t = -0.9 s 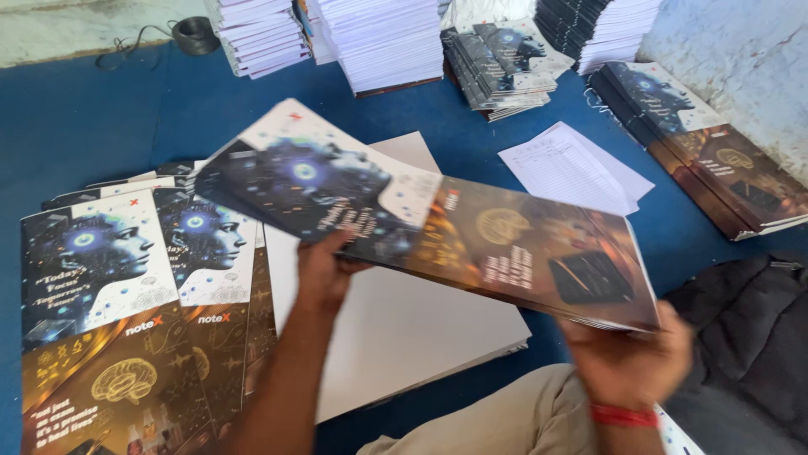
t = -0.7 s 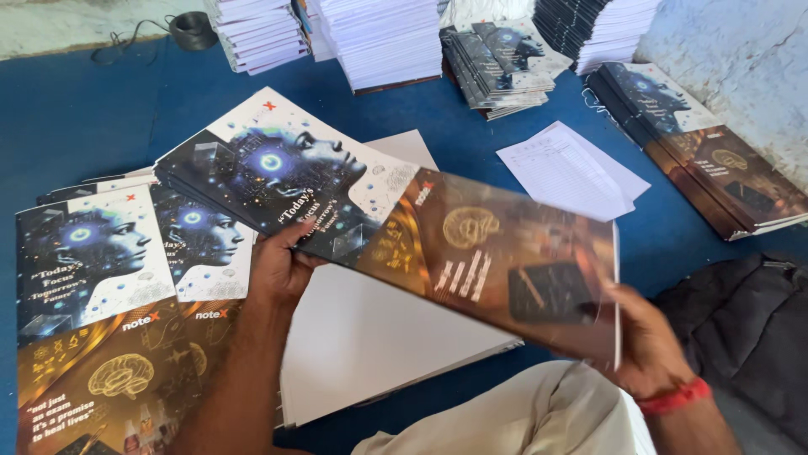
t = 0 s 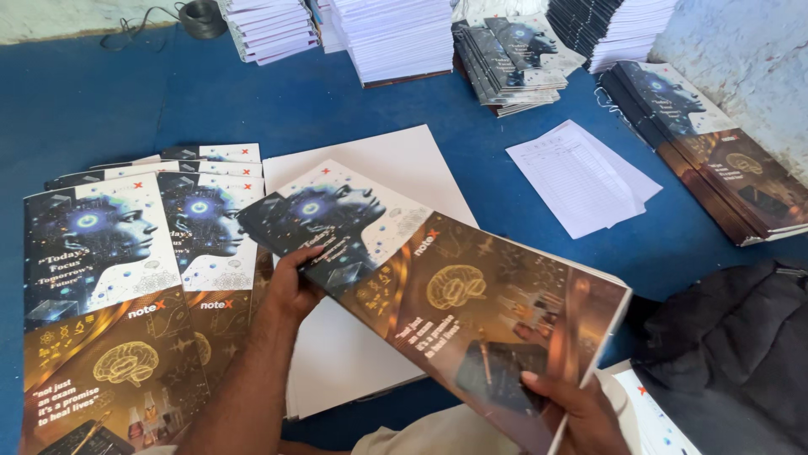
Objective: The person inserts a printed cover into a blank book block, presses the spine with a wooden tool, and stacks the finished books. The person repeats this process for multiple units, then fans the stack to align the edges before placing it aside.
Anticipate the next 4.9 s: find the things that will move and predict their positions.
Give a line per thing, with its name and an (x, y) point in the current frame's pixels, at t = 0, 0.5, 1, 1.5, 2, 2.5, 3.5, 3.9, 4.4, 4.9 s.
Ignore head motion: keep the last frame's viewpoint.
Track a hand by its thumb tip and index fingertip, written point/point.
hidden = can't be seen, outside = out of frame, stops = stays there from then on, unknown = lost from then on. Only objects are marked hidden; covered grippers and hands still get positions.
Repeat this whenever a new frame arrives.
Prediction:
stack of notebooks with printed covers: (423, 284) (586, 176) (698, 125) (563, 109) (522, 188) (589, 139) outside (711, 108) stops
left hand: (314, 245)/(325, 236) (348, 227)/(348, 229) (441, 243)/(445, 264) (437, 80)/(446, 86) (387, 146)/(394, 134) (500, 72)/(494, 57) outside outside/(595, 24) outside/(540, 28) (432, 57)/(417, 99)
right hand: (533, 375)/(552, 324) (672, 385)/(681, 335) (736, 219)/(748, 152) (698, 198)/(719, 126) (673, 268)/(675, 214) (750, 250)/(771, 207) outside outside outside/(801, 143) (633, 113)/(627, 119)

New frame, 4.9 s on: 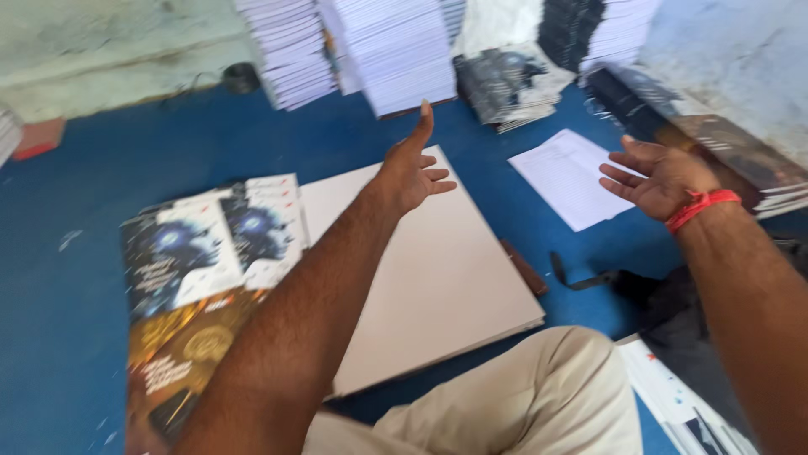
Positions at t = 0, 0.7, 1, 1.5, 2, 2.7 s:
printed noteX cover sheet: (189, 310) (189, 310) (189, 310) (153, 319) (184, 225) (377, 261)
left hand: (424, 105)/(419, 135) (239, 298)/(217, 288) (176, 331)/(116, 318) (137, 338)/(78, 326) (152, 226)/(119, 205) (347, 268)/(328, 264)
right hand: (629, 141)/(627, 144) (425, 281)/(424, 273) (407, 306)/(418, 290) (412, 313)/(424, 295) (421, 309)/(432, 291) (448, 308)/(451, 287)

